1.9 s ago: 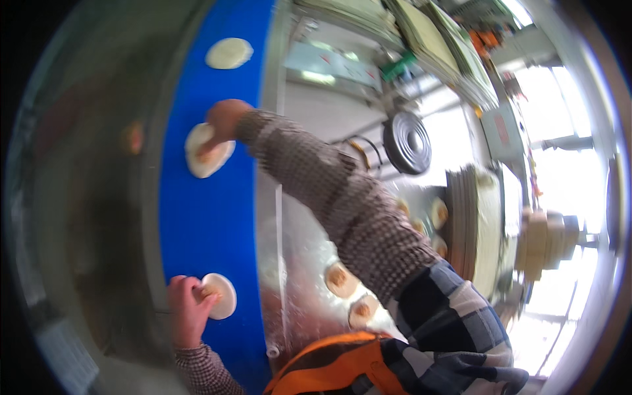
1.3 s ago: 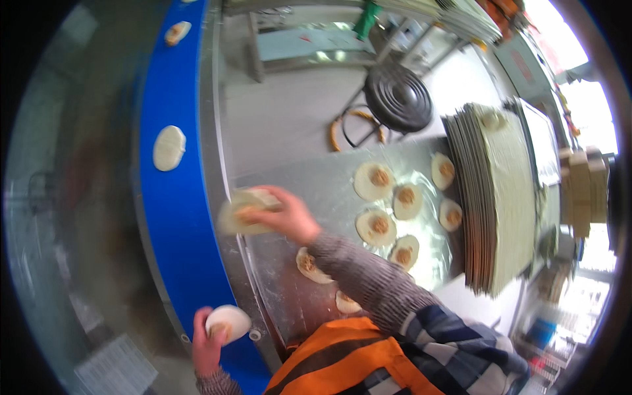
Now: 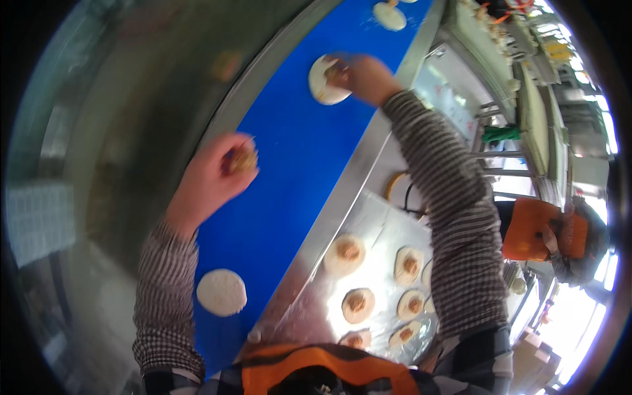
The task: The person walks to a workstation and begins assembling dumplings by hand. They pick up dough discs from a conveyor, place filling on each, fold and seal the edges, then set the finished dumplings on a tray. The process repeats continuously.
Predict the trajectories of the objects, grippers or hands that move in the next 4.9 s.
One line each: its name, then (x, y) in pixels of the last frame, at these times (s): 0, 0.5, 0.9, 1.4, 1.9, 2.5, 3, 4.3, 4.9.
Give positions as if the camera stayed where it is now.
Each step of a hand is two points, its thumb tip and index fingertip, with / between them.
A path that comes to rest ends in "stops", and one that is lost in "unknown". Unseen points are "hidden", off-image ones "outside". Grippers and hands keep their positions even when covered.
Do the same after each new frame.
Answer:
oval dough disc: (221, 292) (206, 340) (195, 359) (217, 376) (320, 306) stops
dough disc with filling: (330, 79) (283, 153) (387, 232) (388, 245) stops
lump of meat filling: (240, 160) (201, 342) (192, 359) (239, 339) (310, 299) stops
filled dough wrapper (dumpling): (389, 16) (389, 16) (389, 16) (389, 16) (389, 16) (214, 320) (210, 369) (392, 300) (438, 353)
dough disc with darker filling: outside outside outside outside (298, 128) (243, 240) (253, 355) (425, 336) (425, 336)
left hand: (248, 179)/(246, 150) (200, 331)/(190, 311) (193, 353)/(181, 347) (227, 376)/(213, 374) (311, 309)/(299, 292) (214, 319)/(201, 304) (181, 342)/(174, 329) (442, 370)/(444, 349) (468, 380)/(466, 371)
right hand: (331, 82)/(327, 66) (267, 156)/(284, 122) (394, 217)/(385, 186) (399, 237)/(405, 217) (307, 138)/(296, 119) (244, 237)/(244, 208) (235, 339)/(239, 327) outside (473, 378)/(475, 376)

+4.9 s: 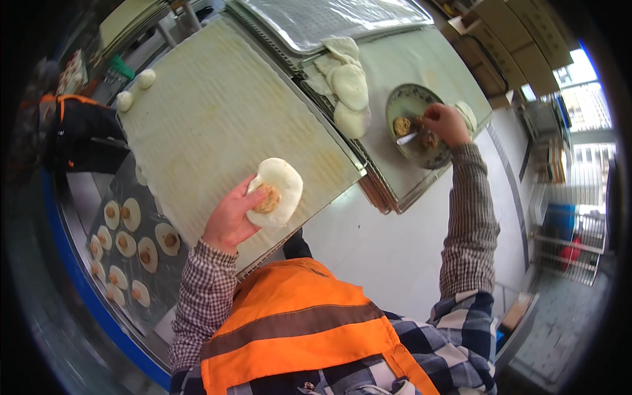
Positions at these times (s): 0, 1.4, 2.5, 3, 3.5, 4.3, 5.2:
filled dough wrapper (dumpling): (275, 193) (149, 267) (139, 262) (137, 263) (133, 263) (138, 279) (158, 369)
left hand: (259, 189)/(271, 173) (151, 267)/(155, 250) (134, 262)/(135, 247) (131, 265)/(133, 251) (126, 265)/(129, 252) (140, 279)/(141, 266) (158, 372)/(159, 362)
right hand: (422, 122)/(424, 114) (140, 259)/(140, 252) (133, 253)/(131, 247) (131, 259)/(130, 255) (129, 262)/(128, 259) (133, 275)/(129, 270) (156, 365)/(151, 361)

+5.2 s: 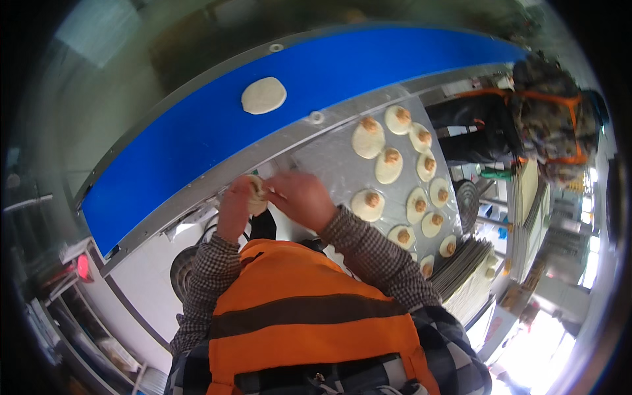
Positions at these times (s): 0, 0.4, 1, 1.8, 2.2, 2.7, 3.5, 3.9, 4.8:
filled dough wrapper (dumpling): (256, 195) (175, 208) (141, 221) (421, 314) (438, 315) (435, 272) (434, 257) stops
plain dough disc: (264, 96) (208, 129) (144, 180) (430, 363) stops
left hand: (239, 178)/(260, 186) (153, 198)/(178, 197) (126, 200)/(151, 202) (437, 297)/(427, 314) (454, 300)/(441, 309) (454, 249)/(437, 271) (448, 236)/(434, 253) (446, 241)/(431, 255) (443, 240)/(435, 252)
right hand: (268, 197)/(271, 179) (224, 119)/(225, 114) (159, 176)/(158, 161) (424, 364)/(428, 366) (432, 323)/(437, 319) (437, 283)/(442, 279) (434, 268)/(443, 263) (433, 271)/(441, 268) (427, 267)/(439, 262)

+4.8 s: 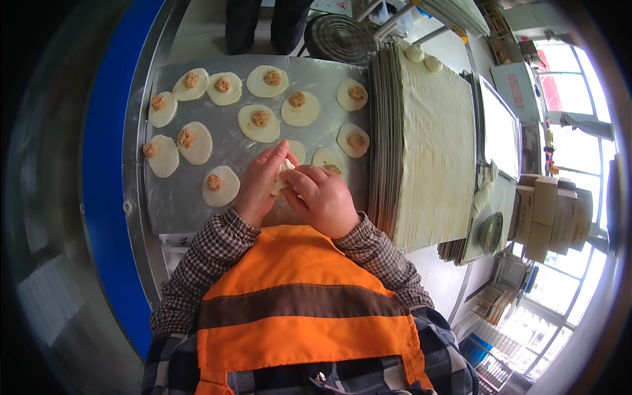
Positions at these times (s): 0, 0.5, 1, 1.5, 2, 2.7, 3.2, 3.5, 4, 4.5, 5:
filled dough wrapper (dumpling): (282, 178) (340, 176) (403, 154) (443, 113) (453, 79) (445, 71) (452, 73) (434, 70) (454, 77) stops
filled dough wrapper (dumpling): (220, 186) (220, 186) (220, 186) (220, 186) (220, 186) (209, 193) (207, 199) (211, 197) (223, 195) (220, 208) (223, 206)
left hand: (279, 141)/(291, 159) (335, 143)/(344, 166) (386, 124)/(395, 144) (432, 88)/(438, 103) (312, 103)/(322, 114) (204, 194)/(186, 192) (205, 201)/(194, 199) (215, 189)/(210, 186) (201, 187)/(213, 175) (217, 206)/(221, 191) (220, 202)/(227, 187)
right hand: (287, 193)/(288, 176) (340, 192)/(341, 171) (396, 172)/(403, 166) (439, 131)/(450, 110) (448, 79)/(459, 69) (447, 64)/(445, 67) (448, 67)/(457, 71) (426, 72)/(443, 70) (234, 166)/(234, 161) (222, 194)/(216, 179) (226, 195)/(220, 185)

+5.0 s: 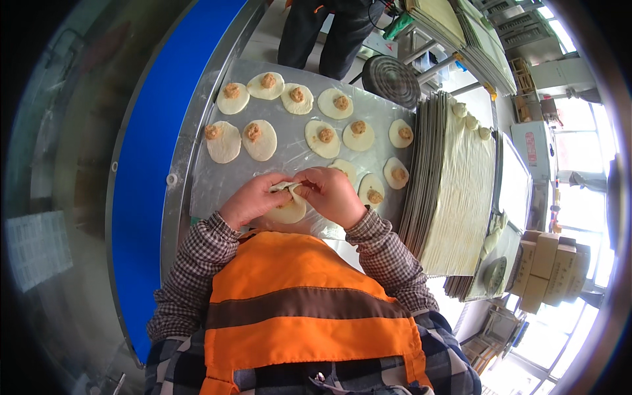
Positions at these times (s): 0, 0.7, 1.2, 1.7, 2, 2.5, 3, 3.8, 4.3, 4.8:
filled dough wrapper (dumpling): (286, 202) (299, 192) (300, 193) (292, 190) (284, 193) (272, 179) (270, 175) (304, 183) (322, 192) (319, 191)
left hand: (290, 196)/(295, 186) (308, 194)/(309, 181) (307, 193)/(312, 182) (294, 192)/(299, 183) (292, 191)/(296, 186) (274, 179)/(282, 178) (249, 153)/(271, 163) (300, 166)/(304, 172) (323, 164)/(327, 184) (316, 156)/(323, 180)
right hand: (300, 191)/(297, 181) (320, 188)/(321, 179) (318, 190)/(319, 181) (298, 195)/(297, 192) (290, 191)/(292, 185) (282, 182)/(285, 178) (282, 182)/(286, 172) (319, 189)/(323, 182) (339, 196)/(339, 189) (327, 212)/(332, 197)

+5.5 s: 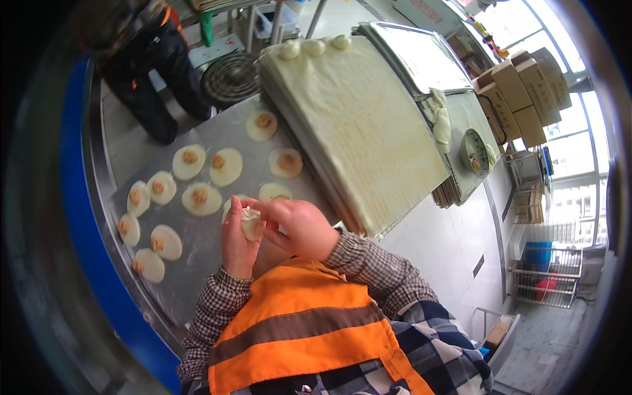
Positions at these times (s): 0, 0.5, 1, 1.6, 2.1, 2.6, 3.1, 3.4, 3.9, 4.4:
dough disc with darker filling: (275, 193) (275, 193) (280, 199) (268, 210) (206, 262) (185, 292) (188, 293) (165, 288) (243, 251) (297, 195)
filled dough wrapper (dumpling): (252, 223) (372, 41) (364, 42) stops
left hand: (228, 196)/(255, 197) (246, 183)/(249, 182) (282, 210)/(268, 185) (274, 215)/(266, 201) (211, 253)/(210, 240) (188, 280)/(192, 265) (199, 285)/(203, 273) (174, 278)/(175, 266) (255, 247)/(260, 241) (281, 191)/(281, 184)
right hand: (263, 238)/(255, 206) (369, 44)/(371, 34) (370, 54)/(370, 41) (316, 197)/(310, 181) (216, 246)/(215, 239) (191, 271)/(184, 266) (189, 280)/(186, 273) (172, 277)/(170, 270) (256, 245)/(256, 240) (311, 195)/(314, 195)

